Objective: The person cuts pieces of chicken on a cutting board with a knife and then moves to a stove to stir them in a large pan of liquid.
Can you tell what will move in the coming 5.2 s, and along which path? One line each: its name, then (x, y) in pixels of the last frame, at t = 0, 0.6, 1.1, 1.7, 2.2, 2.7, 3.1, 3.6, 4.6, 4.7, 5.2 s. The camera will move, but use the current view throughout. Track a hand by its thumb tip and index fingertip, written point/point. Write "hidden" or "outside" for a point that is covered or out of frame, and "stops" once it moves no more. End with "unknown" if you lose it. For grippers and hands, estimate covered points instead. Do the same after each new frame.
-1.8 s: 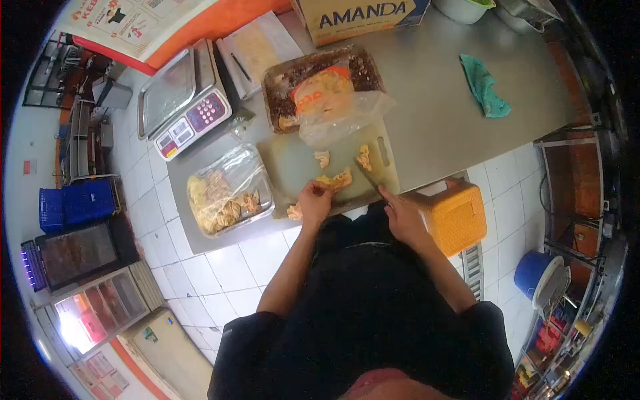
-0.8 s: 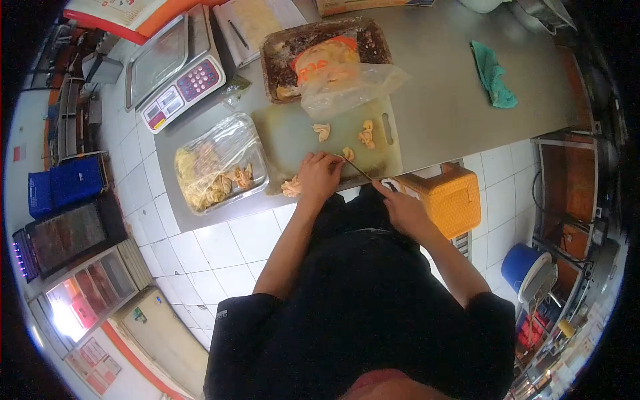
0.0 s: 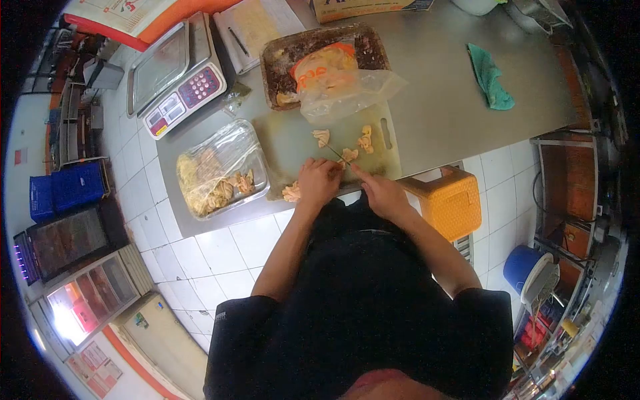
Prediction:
kitchen knife: (345, 161) (366, 178) (351, 168) (380, 169) (369, 170) (372, 171) (366, 165) (355, 167) (363, 174) (365, 175) (412, 150)
yellowish chicken strip: (347, 157) (347, 165) (348, 161) (346, 158) (341, 156) (349, 158) (340, 161) (346, 153) (347, 155) (331, 165) (311, 174)
left hand: (340, 172)/(337, 169) (342, 172)/(338, 170) (343, 170)/(341, 167) (344, 159)/(341, 158) (331, 170)/(330, 164) (343, 164)/(335, 160) (327, 165)/(320, 160) (344, 163)/(339, 153) (337, 164)/(334, 160) (336, 165)/(332, 162) (369, 148)/(368, 131)
right hand: (366, 188)/(354, 166) (397, 210)/(382, 187) (374, 200)/(365, 177) (398, 196)/(391, 172) (386, 195)/(380, 172) (391, 203)/(386, 179) (384, 197)/(379, 174) (374, 196)/(367, 173) (390, 207)/(380, 185) (393, 207)/(382, 184) (423, 183)/(423, 159)

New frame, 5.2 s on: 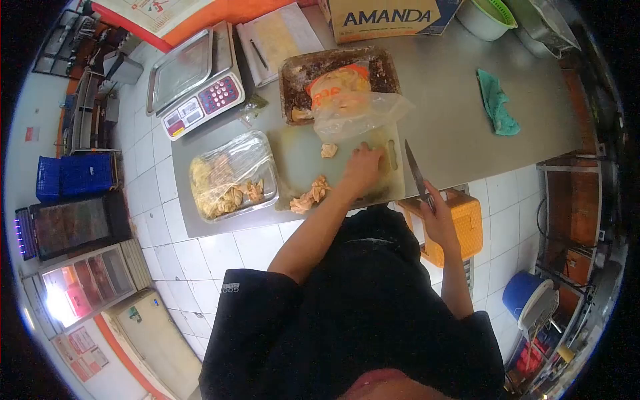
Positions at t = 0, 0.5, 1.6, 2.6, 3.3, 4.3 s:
kitchen knife: (416, 172) (415, 172) (399, 171) (355, 186) (329, 175) (341, 165)
long pinkish chicken piece: (302, 203) (302, 203) (302, 203) (360, 165) (357, 166) (364, 161)
left hand: (375, 167)/(375, 151) (342, 150)/(345, 134) (312, 191)/(304, 178) (339, 200)/(334, 195) (335, 189)/(333, 186) (347, 181)/(345, 177)
right hand: (424, 204)/(426, 181) (422, 203)/(424, 182) (412, 200)/(414, 178) (381, 210)/(373, 190) (356, 202)/(341, 180) (370, 201)/(356, 179)

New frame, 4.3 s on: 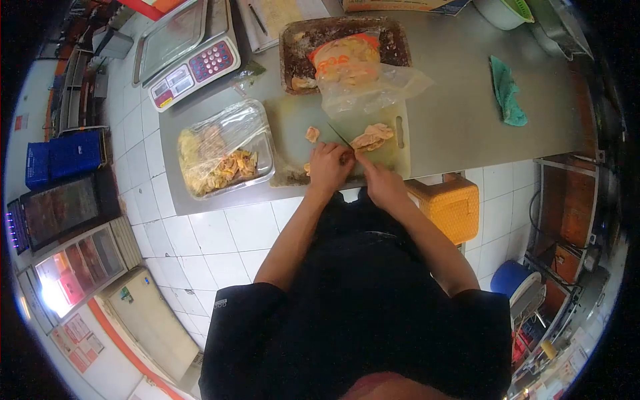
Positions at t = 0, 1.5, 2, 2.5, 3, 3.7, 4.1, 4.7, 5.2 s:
kitchen knife: (344, 140) (379, 160) (387, 152) (352, 148) (335, 132) (375, 162) (389, 156) (393, 153) (402, 154)
long pinkish chicken piece: (371, 137) (367, 131) (356, 129) (351, 130) (350, 131) (351, 131) stops
left hand: (350, 157)/(349, 154) (354, 151)/(350, 146) (344, 153)/(340, 149) (342, 148)/(338, 143) (340, 146)/(338, 143) (331, 160)/(332, 146) (318, 176)/(322, 167) (259, 147)/(252, 140) (371, 134)/(364, 128)
right hand: (374, 180)/(360, 156) (400, 193)/(392, 170) (402, 184)/(397, 160) (374, 180)/(367, 158) (362, 169)/(351, 144) (393, 194)/(388, 171) (404, 192)/(401, 168) (407, 184)/(404, 168) (412, 183)/(407, 178)

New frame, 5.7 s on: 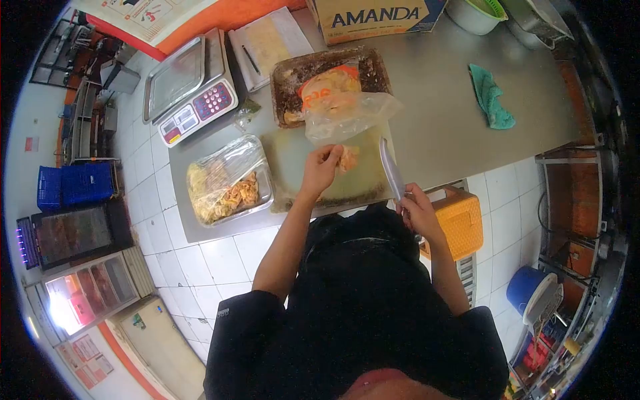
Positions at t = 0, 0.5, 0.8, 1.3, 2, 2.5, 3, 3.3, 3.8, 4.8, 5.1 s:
kitchen knife: (392, 172) (363, 181) (372, 180) (352, 182) (339, 176) (324, 166) (340, 185) (350, 183) (335, 189) (344, 180) (337, 174)
long pinkish chicken piece: (347, 158) (340, 168) (336, 173) (339, 169) (346, 155) (342, 156) (341, 158) (338, 160) (342, 161) stops
left hand: (341, 149)/(344, 152) (342, 174)/(337, 169) (317, 185)/(312, 178) (320, 187)/(317, 181) (329, 177)/(326, 170) (327, 180)/(326, 177) (318, 174)/(317, 172) (306, 185)/(304, 180) (277, 195)/(272, 192) (331, 176)/(329, 171) (330, 177)/(328, 172)
right hand: (402, 199)/(399, 193) (382, 196)/(377, 180) (387, 199)/(381, 182) (372, 203)/(364, 188) (361, 202)/(353, 183) (346, 195)/(336, 173) (365, 215)/(352, 192) (370, 205)/(358, 180) (366, 216)/(348, 194) (366, 204)/(359, 186) (362, 204)/(355, 188)

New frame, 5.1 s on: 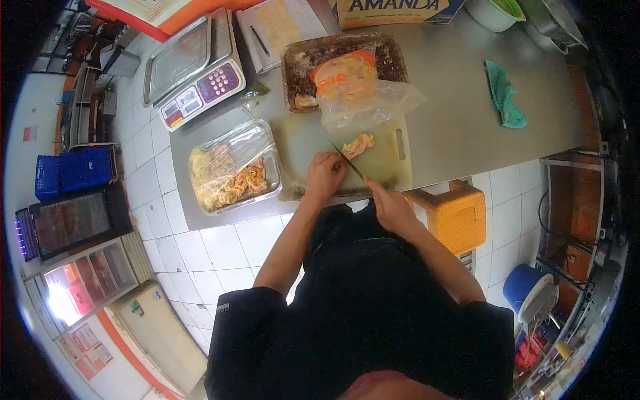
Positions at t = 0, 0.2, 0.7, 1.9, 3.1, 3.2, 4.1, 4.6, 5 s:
kitchen knife: (351, 164) (339, 151) (375, 173) (376, 174) (400, 160) (382, 166) (362, 175) (341, 158) (378, 187)
long pinkish chicken piece: (357, 146) (356, 145) (358, 146) (358, 146) (361, 149) (358, 153) (350, 161) stops
left hand: (342, 166)/(341, 160) (342, 166)/(341, 161) (318, 172)/(314, 166) (337, 170)/(335, 169) (364, 146)/(358, 146) (357, 150)/(350, 150) (346, 172)/(339, 167) (347, 170)/(344, 169) (335, 159)/(331, 157)
right hand: (376, 196)/(368, 179) (364, 182)/(357, 164) (396, 200)/(389, 181) (404, 202)/(395, 189) (423, 191)/(417, 173) (407, 192)/(399, 178) (389, 204)/(380, 186) (368, 186)/(359, 171) (410, 213)/(402, 197)

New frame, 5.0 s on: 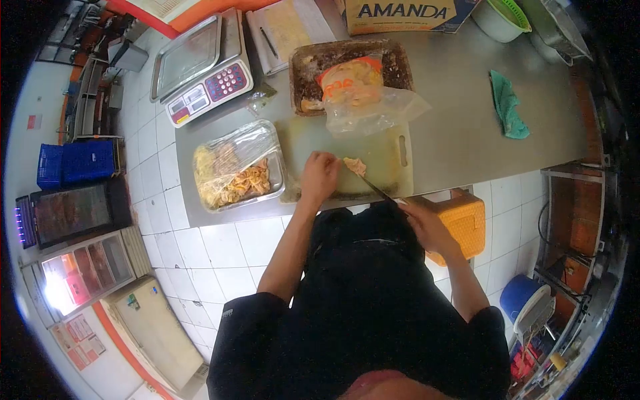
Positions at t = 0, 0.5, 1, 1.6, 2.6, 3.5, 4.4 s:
kitchen knife: (379, 192) (413, 172) (439, 177) (457, 170) (400, 180) (394, 182) (369, 184)
yellow-pink chicken clump: hidden hidden hidden hidden (334, 156) (363, 171) (364, 170)
left hand: (338, 163)/(334, 161) (291, 176)/(289, 165) (360, 104)/(362, 100) (350, 95)/(350, 89) (330, 177)/(328, 164) (364, 162)/(356, 157) (356, 183)/(357, 179)
right hand: (409, 219)/(402, 203) (432, 209)/(428, 192) (450, 212)/(449, 195) (464, 207)/(464, 191) (425, 212)/(421, 193) (412, 212)/(408, 196) (389, 216)/(383, 197)

